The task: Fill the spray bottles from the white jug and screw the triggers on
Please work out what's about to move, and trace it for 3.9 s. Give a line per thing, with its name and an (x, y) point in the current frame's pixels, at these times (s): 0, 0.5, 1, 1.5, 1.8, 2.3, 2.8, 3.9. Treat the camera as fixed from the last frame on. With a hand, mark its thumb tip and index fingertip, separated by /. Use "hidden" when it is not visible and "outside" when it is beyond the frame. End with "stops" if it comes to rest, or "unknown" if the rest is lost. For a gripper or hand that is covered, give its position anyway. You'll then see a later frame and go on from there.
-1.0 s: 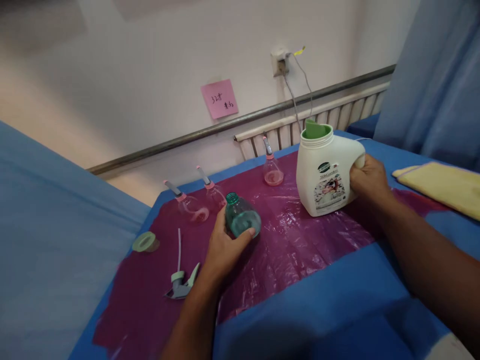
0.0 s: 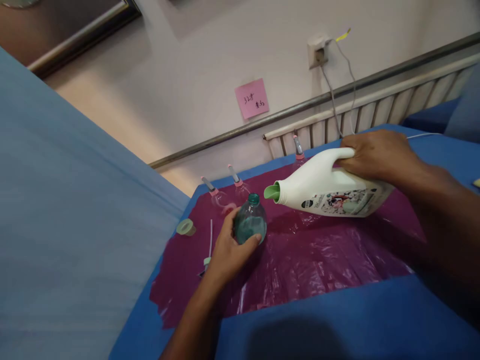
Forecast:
teal transparent spray bottle: (250, 222) (247, 221) (245, 223) (245, 222) (244, 219) (244, 216) (244, 212) (244, 206)
left hand: (258, 235)/(243, 209) (254, 233)/(237, 208) (249, 238)/(238, 208) (244, 237)/(241, 206) (243, 235)/(242, 202) (238, 232)/(247, 197) (237, 229)/(248, 192) (235, 220)/(248, 191)
right hand: (336, 161)/(343, 159) (333, 161)/(342, 161) (330, 165)/(339, 163) (329, 166)/(337, 164) (328, 166)/(335, 163) stops

